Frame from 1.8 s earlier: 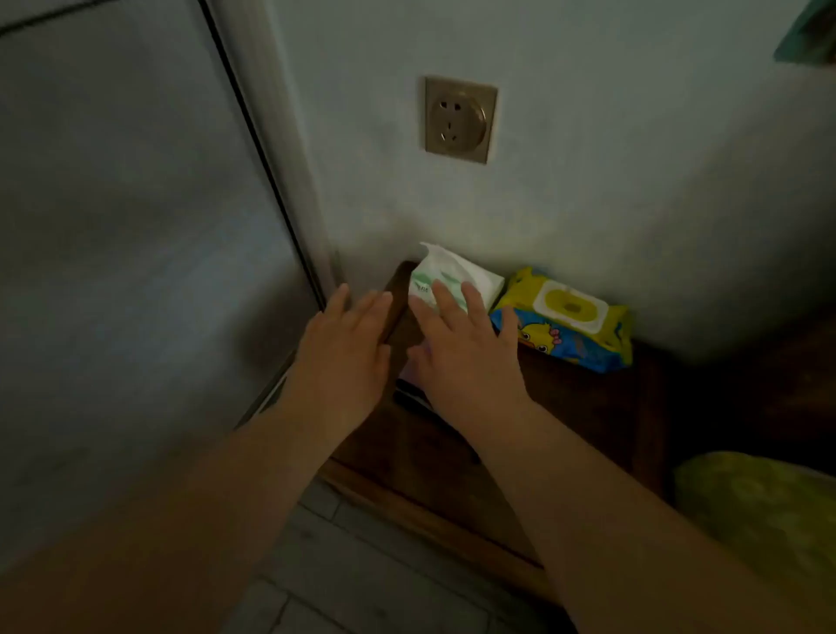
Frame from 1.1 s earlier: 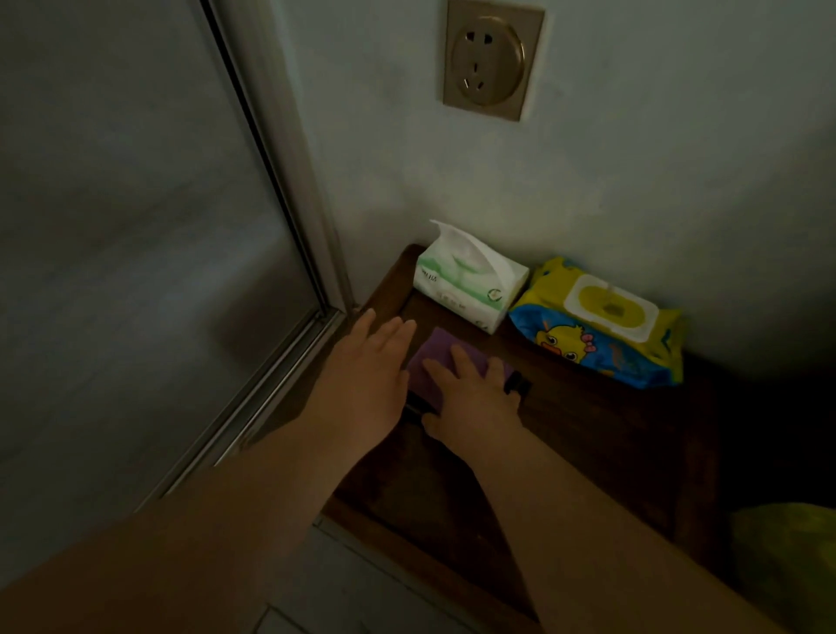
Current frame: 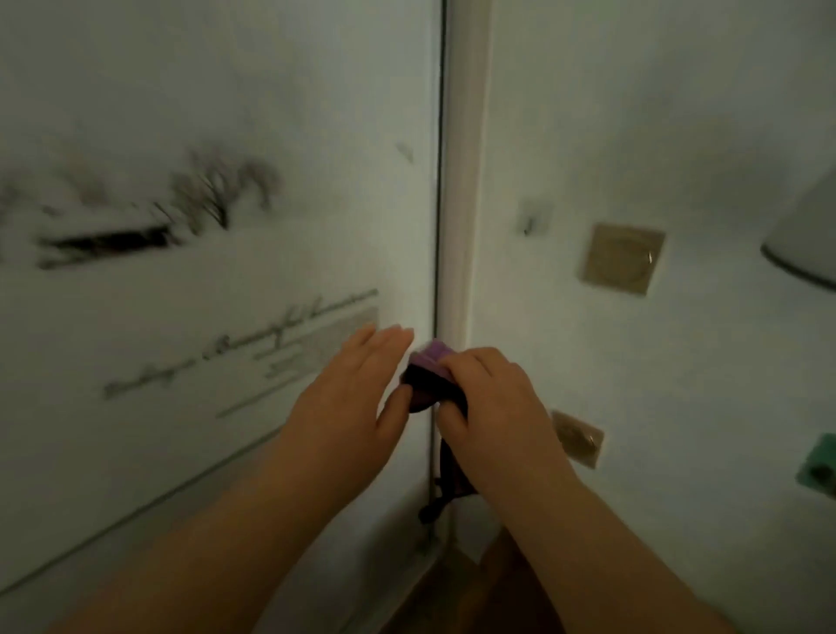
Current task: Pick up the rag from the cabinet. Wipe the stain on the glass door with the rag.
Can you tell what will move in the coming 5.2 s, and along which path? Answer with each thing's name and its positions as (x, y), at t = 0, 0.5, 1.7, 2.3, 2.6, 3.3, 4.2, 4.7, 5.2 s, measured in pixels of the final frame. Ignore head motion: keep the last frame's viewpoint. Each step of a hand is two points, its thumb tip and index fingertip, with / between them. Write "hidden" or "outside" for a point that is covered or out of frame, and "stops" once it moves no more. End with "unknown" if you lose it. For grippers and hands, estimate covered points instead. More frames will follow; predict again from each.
purple rag with black trim: (436, 386) outside hidden hidden hidden hidden hidden outside outside
left hand: (413, 379)/(413, 316) outside unknown
right hand: (441, 392)/(434, 367) outside unknown

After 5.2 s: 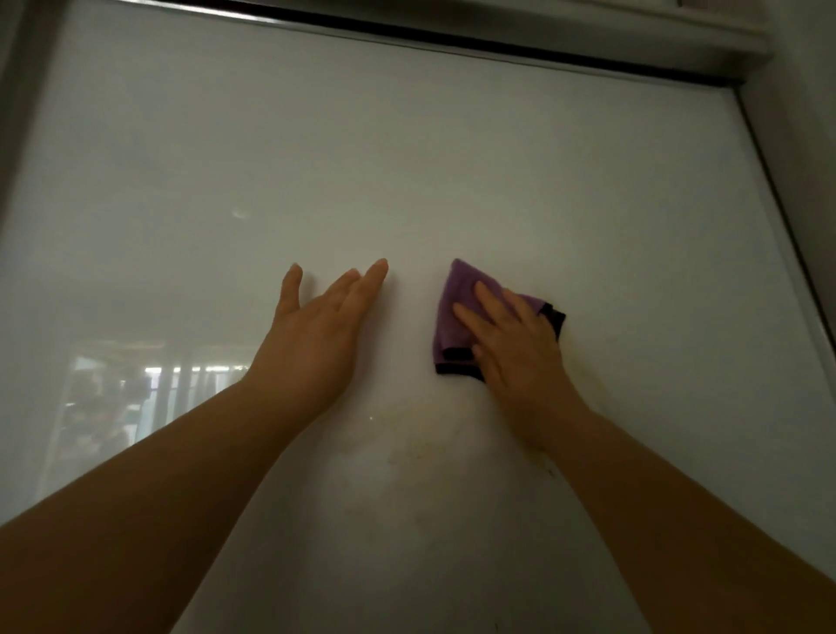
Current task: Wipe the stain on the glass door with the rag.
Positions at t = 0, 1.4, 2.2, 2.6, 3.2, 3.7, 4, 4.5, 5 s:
purple rag with black trim: (489, 324) (591, 303) (383, 361) (339, 306) (286, 329) (438, 434) (536, 393) (613, 319) (610, 379)
left hand: (330, 315)/(374, 248) (410, 309)/(457, 252) (348, 305)/(367, 276) (277, 299)/(308, 271) (278, 361)/(285, 308) (451, 476)/(448, 409) (543, 427)/(545, 361) (618, 335)/(626, 285) (614, 399)/(626, 353)
right hand: (474, 343)/(458, 308) (569, 308)/(566, 274) (377, 377)/(341, 319) (333, 327)/(296, 264) (300, 343)/(291, 332) (464, 462)/(444, 449) (556, 423)/(533, 405) (613, 342)/(620, 290) (596, 408)/(611, 360)

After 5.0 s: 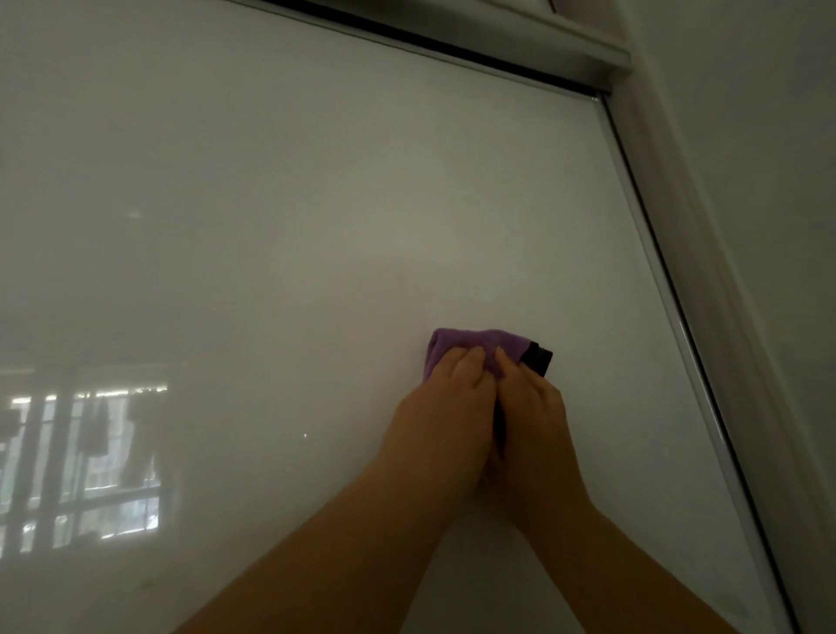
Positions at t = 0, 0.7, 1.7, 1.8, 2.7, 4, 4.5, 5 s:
purple rag with black trim: (487, 379) (217, 345) (81, 339) (112, 361) (145, 450) (355, 462) (291, 467) (455, 424)
left hand: (490, 401)/(502, 350) (204, 366)/(195, 260) outside outside outside (12, 347)/(78, 305) (203, 363)/(246, 302) (235, 355)/(295, 305)
right hand: (474, 412)/(488, 358) (163, 389)/(221, 293) (18, 396)/(20, 341) (81, 397)/(67, 354) (114, 499)/(105, 441) (341, 499)/(328, 441) (263, 501)/(247, 429) (450, 435)/(433, 379)

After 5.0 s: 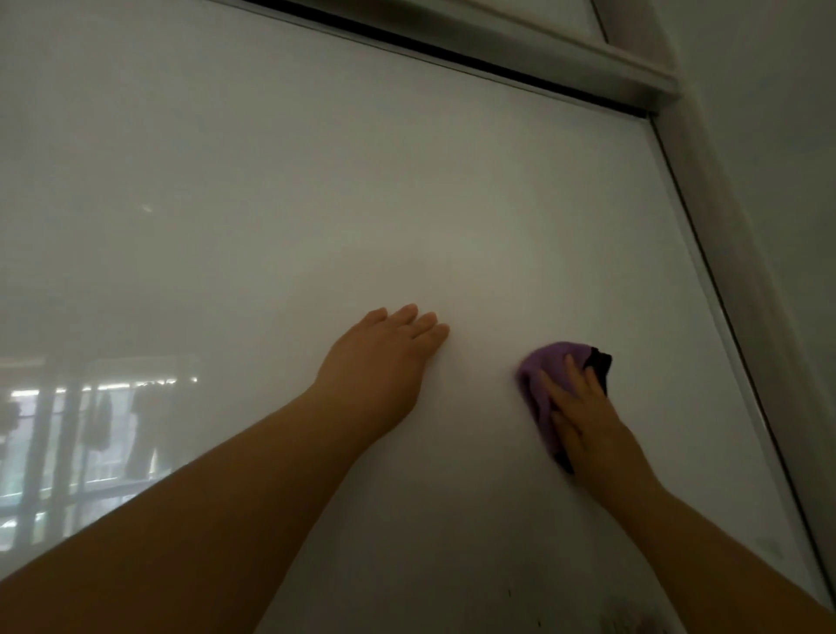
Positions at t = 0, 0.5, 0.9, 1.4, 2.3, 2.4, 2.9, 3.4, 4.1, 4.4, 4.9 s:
purple rag with black trim: (562, 397) (534, 430) (430, 448) (552, 348) (467, 322) (439, 354) (539, 315) (597, 284) (569, 276) (547, 291) (472, 259)
left hand: (414, 339)/(454, 301) (405, 323)/(457, 288) (393, 340)/(450, 289) (399, 320)/(452, 278) (365, 310)/(398, 272) (383, 325)/(406, 279) (486, 302)/(506, 271) (489, 281)/(520, 235) (486, 277)/(517, 227) (485, 271)/(517, 215) (384, 271)/(413, 209)
right hand: (557, 407)/(540, 362) (507, 433)/(512, 387) (419, 479)/(393, 437) (534, 345)/(526, 309) (442, 347)/(433, 294) (402, 396)/(395, 339) (525, 327)/(503, 288) (587, 287)/(579, 255) (546, 274)/(544, 238) (521, 296)/(507, 258) (444, 258)/(438, 217)

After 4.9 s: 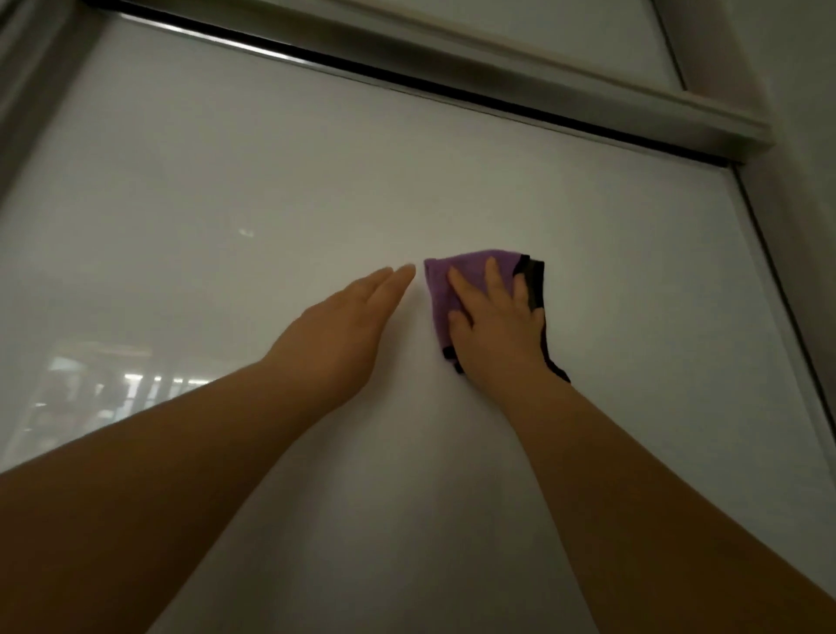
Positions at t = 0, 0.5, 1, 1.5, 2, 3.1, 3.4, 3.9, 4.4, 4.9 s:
purple rag with black trim: (486, 309) (361, 352) (215, 427) (218, 358) (233, 465) (419, 384) (416, 516) (461, 409) (459, 426) (440, 403)
left hand: (373, 314)/(409, 253) (261, 321)/(300, 270) (184, 329)/(243, 296) (115, 327)/(186, 289) (165, 357)/(237, 305) (363, 375)/(388, 326) (327, 409)/(354, 359) (360, 415)/(361, 354) (410, 427)/(439, 377) (470, 430)/(481, 377)
right hand: (453, 304)/(454, 262) (334, 364)/(321, 317) (179, 466)/(154, 413) (155, 373)/(152, 314) (210, 510)/(187, 459) (369, 403)/(363, 345) (394, 568)/(365, 514) (425, 435)/(417, 380) (417, 437)/(432, 369) (542, 366)/(518, 309)

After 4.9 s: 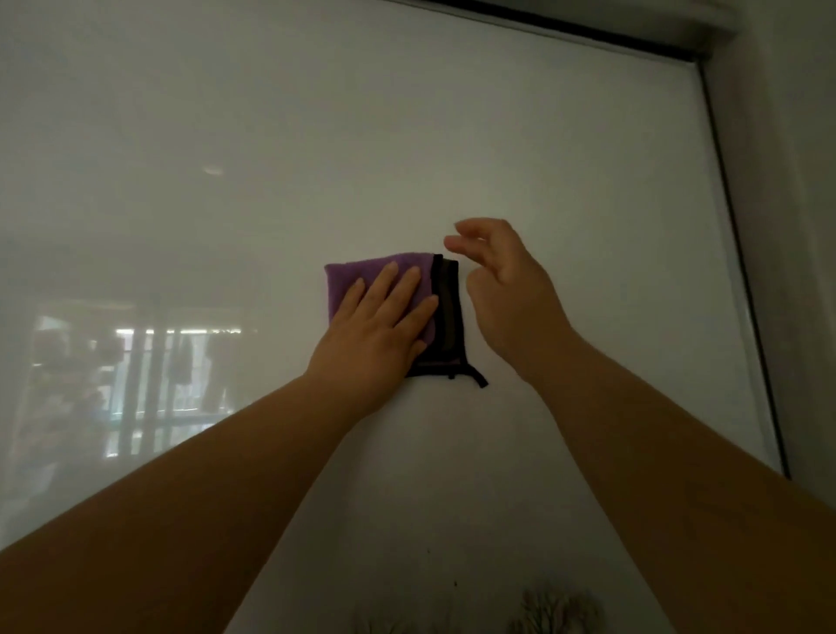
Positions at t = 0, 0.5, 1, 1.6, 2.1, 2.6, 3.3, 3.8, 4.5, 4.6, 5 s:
purple rag with black trim: (397, 315) (467, 349) (424, 343) (361, 386) (330, 341) (278, 434) (302, 511) (427, 415) (508, 350) (526, 349) (555, 382)
left hand: (425, 336)/(434, 290) (503, 375)/(509, 321) (450, 372)/(449, 330) (389, 412)/(389, 360) (368, 360)/(374, 313) (297, 466)/(312, 413) (329, 556)/(348, 487) (459, 445)/(463, 397) (542, 369)/(552, 324) (560, 368)/(570, 324) (572, 419)/(597, 377)
right hand: (481, 273)/(458, 222) (551, 287)/(517, 244) (524, 275)/(501, 244) (382, 337)/(362, 327) (386, 311)/(359, 288) (409, 267)/(381, 238) (417, 258)/(383, 231) (491, 254)/(458, 231) (560, 253)/(529, 236) stops

